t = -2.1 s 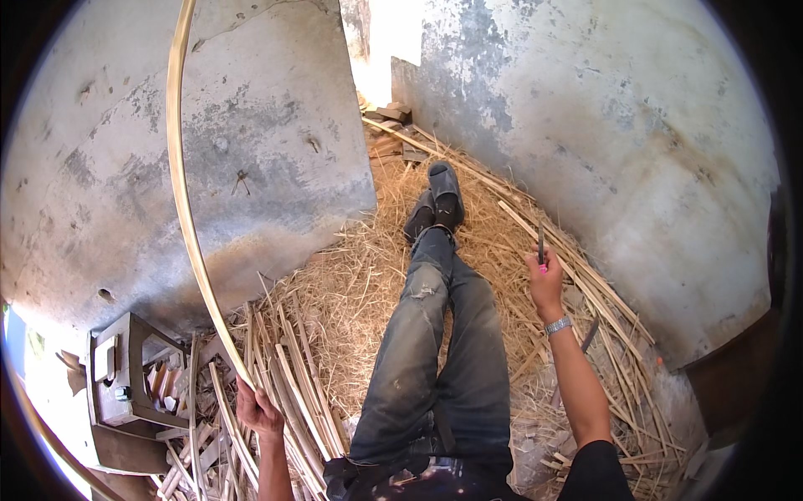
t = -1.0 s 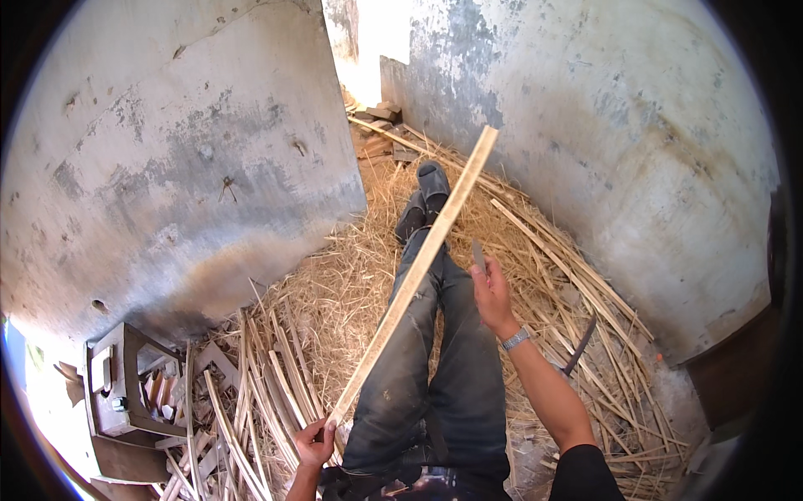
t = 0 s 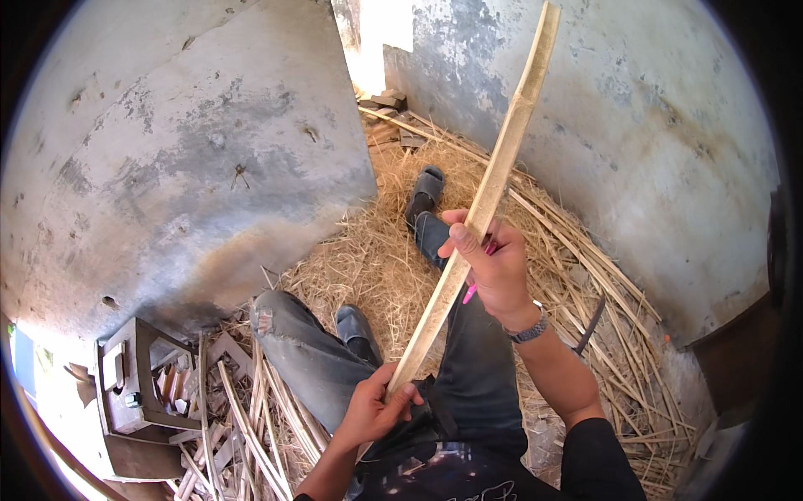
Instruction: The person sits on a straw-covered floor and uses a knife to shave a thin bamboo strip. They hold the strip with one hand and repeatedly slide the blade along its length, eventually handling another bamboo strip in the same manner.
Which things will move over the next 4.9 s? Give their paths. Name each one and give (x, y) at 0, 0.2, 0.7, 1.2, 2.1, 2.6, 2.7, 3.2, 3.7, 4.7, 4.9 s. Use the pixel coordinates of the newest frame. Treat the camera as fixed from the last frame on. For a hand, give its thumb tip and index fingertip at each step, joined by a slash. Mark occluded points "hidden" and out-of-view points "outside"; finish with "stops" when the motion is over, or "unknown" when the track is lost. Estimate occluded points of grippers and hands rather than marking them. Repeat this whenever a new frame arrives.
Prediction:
long thin bamboo strip: (454, 276) (433, 247) (420, 177) (419, 168) (405, 181) (414, 187) (409, 189) (422, 193) (438, 195) (433, 197) (422, 196)
knife with pink handle: (487, 247) (475, 190) (463, 75) (461, 86) (437, 157) (446, 155) (444, 152) (451, 150) (476, 133) (453, 159) (440, 170)
left hand: (414, 389)/(412, 367) (391, 366)/(395, 350) (381, 279)/(383, 270) (401, 236)/(403, 228) (402, 217)/(404, 211) (385, 219)/(413, 228) (383, 219)/(405, 230) (396, 257)/(396, 236) (406, 275)/(399, 249) (403, 283)/(399, 252) (401, 276)/(396, 245)
right hand: (455, 232)/(445, 225) (446, 183)/(442, 185) (466, 72)/(480, 93) (462, 94)/(469, 111) (420, 159)/(429, 167) (431, 158)/(437, 162) (440, 156)/(439, 166) (453, 152)/(448, 164) (477, 134)/(483, 151) (457, 160)/(468, 176) (440, 173)/(455, 189)

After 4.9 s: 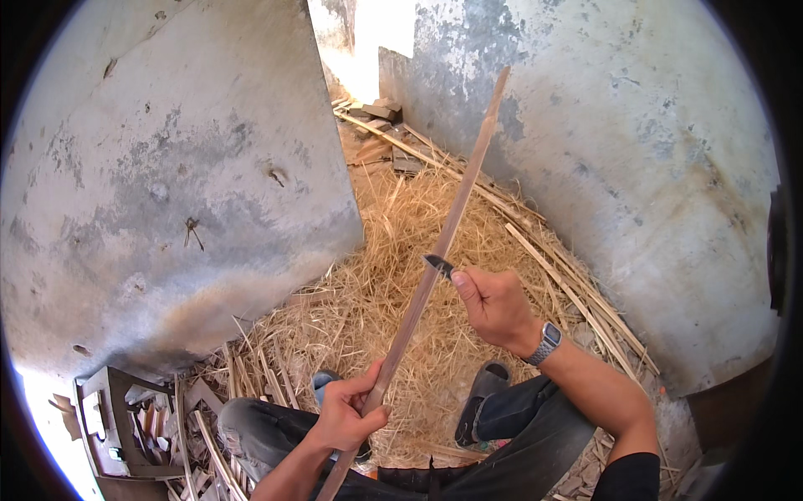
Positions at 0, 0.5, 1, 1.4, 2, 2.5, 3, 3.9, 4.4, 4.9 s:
long thin bamboo strip: (422, 294) (400, 297) (410, 297) (390, 281) (387, 296) (399, 298) (428, 294) (485, 325) (420, 316) (439, 328)
knife with pink handle: (452, 273) (429, 278) (402, 314) (373, 347) (434, 281) (436, 295) (466, 241) (537, 267) (417, 374) (469, 276)
left hand: (389, 408)/(383, 360) (389, 395)/(383, 342) (390, 392)/(397, 339) (377, 366)/(391, 322) (365, 377)/(391, 336) (388, 393)/(395, 346) (397, 407)/(401, 358) (424, 430)/(428, 383) (392, 382)/(398, 350) (401, 404)/(411, 370)
right hand: (453, 284)/(469, 301) (436, 285)/(452, 300) (417, 307)/(435, 319) (391, 333)/(413, 343) (437, 290)/(436, 290) (429, 317)/(445, 313) (457, 269)/(475, 284) (538, 219)/(526, 230) (420, 375)/(440, 373) (471, 284)/(478, 299)

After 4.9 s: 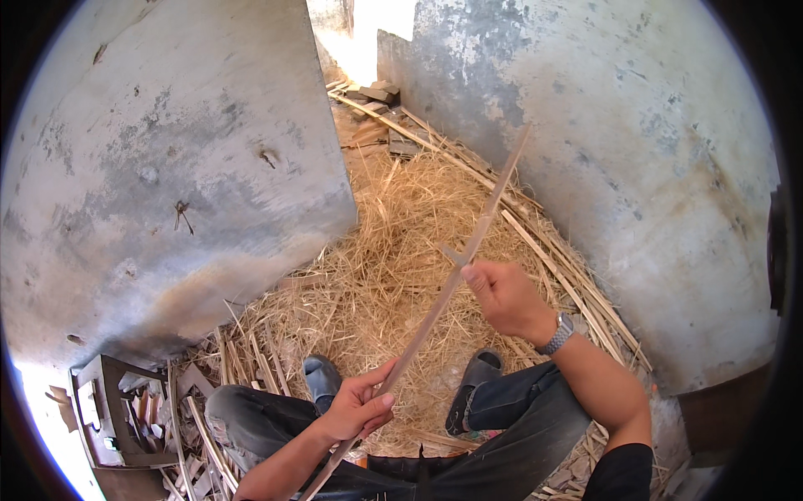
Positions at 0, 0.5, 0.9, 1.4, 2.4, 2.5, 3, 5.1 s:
long thin bamboo strip: (432, 316) (451, 317) (460, 319) (450, 321) (404, 324) (403, 324) (434, 331) hidden
knife with pink handle: (463, 263) (552, 251) (548, 277) (550, 247) (525, 311) (524, 312) (546, 210) (379, 314)
left hand: (391, 394)/(402, 358) (395, 402)/(424, 377) (398, 409)/(430, 396) (400, 410)/(405, 424) (394, 377)/(396, 354) (393, 376)/(395, 354) (412, 395)/(409, 375) unknown
right hand: (465, 272)/(473, 287) (552, 216)/(539, 233) (539, 228)/(534, 221) (542, 243)/(541, 238) (529, 314)/(525, 308) (528, 316)/(524, 311) (549, 200)/(557, 225) (350, 330)/(375, 323)

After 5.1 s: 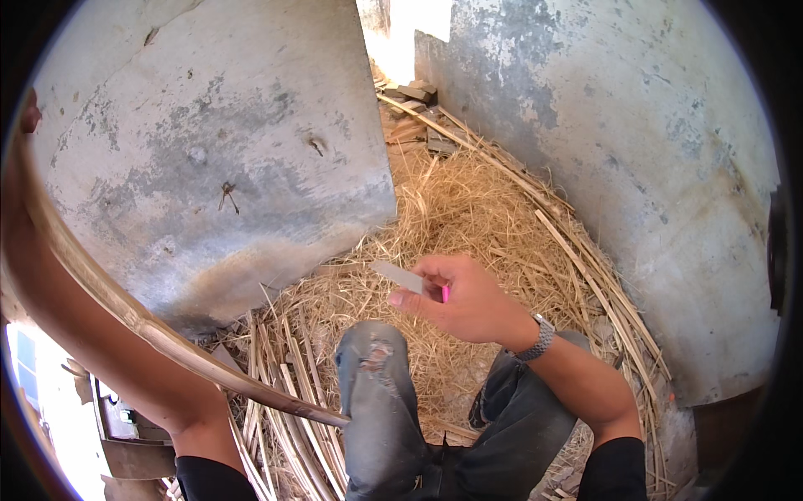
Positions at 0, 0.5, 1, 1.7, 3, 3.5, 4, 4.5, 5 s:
long thin bamboo strip: hidden (185, 225) (425, 257) (440, 284) (421, 287) (415, 286) (429, 291) (418, 287) (436, 306)
knife with pink handle: (424, 287) (399, 252) (503, 209) (477, 236) (436, 314) (434, 304) (476, 238) (472, 246) (478, 240)
right hand: (397, 299)/(419, 297) (368, 261)/(389, 265) (470, 196)/(470, 206) (451, 237)/(454, 243) (430, 323)/(456, 321) (427, 310)/(454, 310) (471, 247)/(489, 257) (462, 269)/(483, 279) (475, 250)/(501, 253)

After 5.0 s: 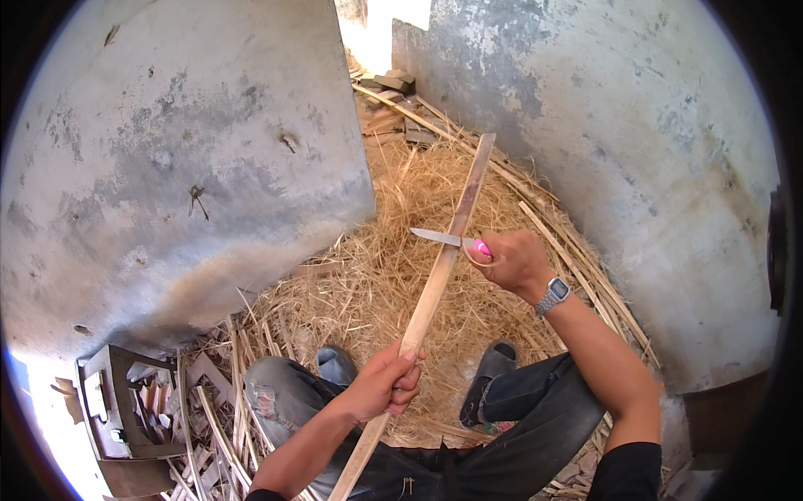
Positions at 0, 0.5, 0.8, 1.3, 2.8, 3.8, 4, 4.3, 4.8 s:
long thin bamboo strip: (423, 316) (399, 317) (436, 344) (400, 324) (378, 326) (390, 307) (375, 299) (388, 315) (407, 324)
knife with pink handle: (465, 243) (444, 260) (544, 190) (477, 258) (430, 273) (415, 332) (403, 308) (434, 249) (508, 206)
left hand: (410, 354)/(421, 361) (388, 355)/(402, 360) (391, 397)/(404, 409) (379, 373)/(393, 382) (372, 378)/(385, 383) (388, 354)/(401, 356) (377, 345)/(388, 345) (385, 360)/(398, 363) (393, 374)/(404, 384)
right hand: (463, 254)/(490, 255) (441, 280)/(474, 281) (545, 191)/(555, 209) (475, 274)/(494, 284) (447, 244)/(472, 244) (413, 342)/(447, 330) (408, 304)/(442, 296) (429, 265)/(460, 267) (504, 198)/(510, 221)

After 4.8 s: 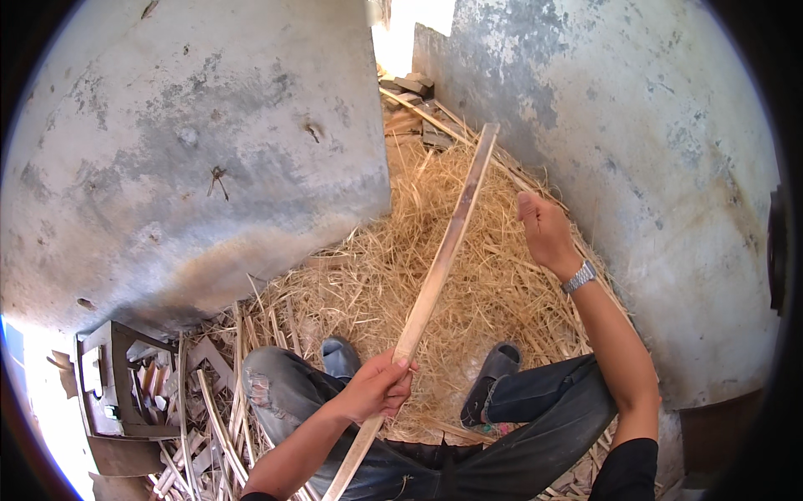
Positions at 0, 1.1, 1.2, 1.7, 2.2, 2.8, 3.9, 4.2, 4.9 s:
long thin bamboo strip: (422, 311) (412, 309) (412, 309) (422, 313) (419, 312) (419, 310) (401, 302) stops
knife with pink handle: (524, 203) (423, 306) (453, 245) (465, 231) (459, 260) (457, 249) (430, 302) (423, 331) (406, 333)
left hand: (405, 359)/(415, 370) (393, 350)/(404, 368) (394, 349)/(404, 367) (393, 351)/(395, 368) (389, 359)/(391, 377) (390, 351)/(392, 369) (392, 333)/(408, 345) (394, 330)/(408, 345) (384, 333)/(404, 351)
right hand: (521, 195)/(525, 218) (438, 290)/(446, 298) (457, 250)/(462, 263) (465, 234)/(471, 253) (469, 248)/(469, 261) (460, 252)/(465, 267) (414, 325)/(425, 328) (417, 344)/(427, 338) (414, 326)/(429, 336)

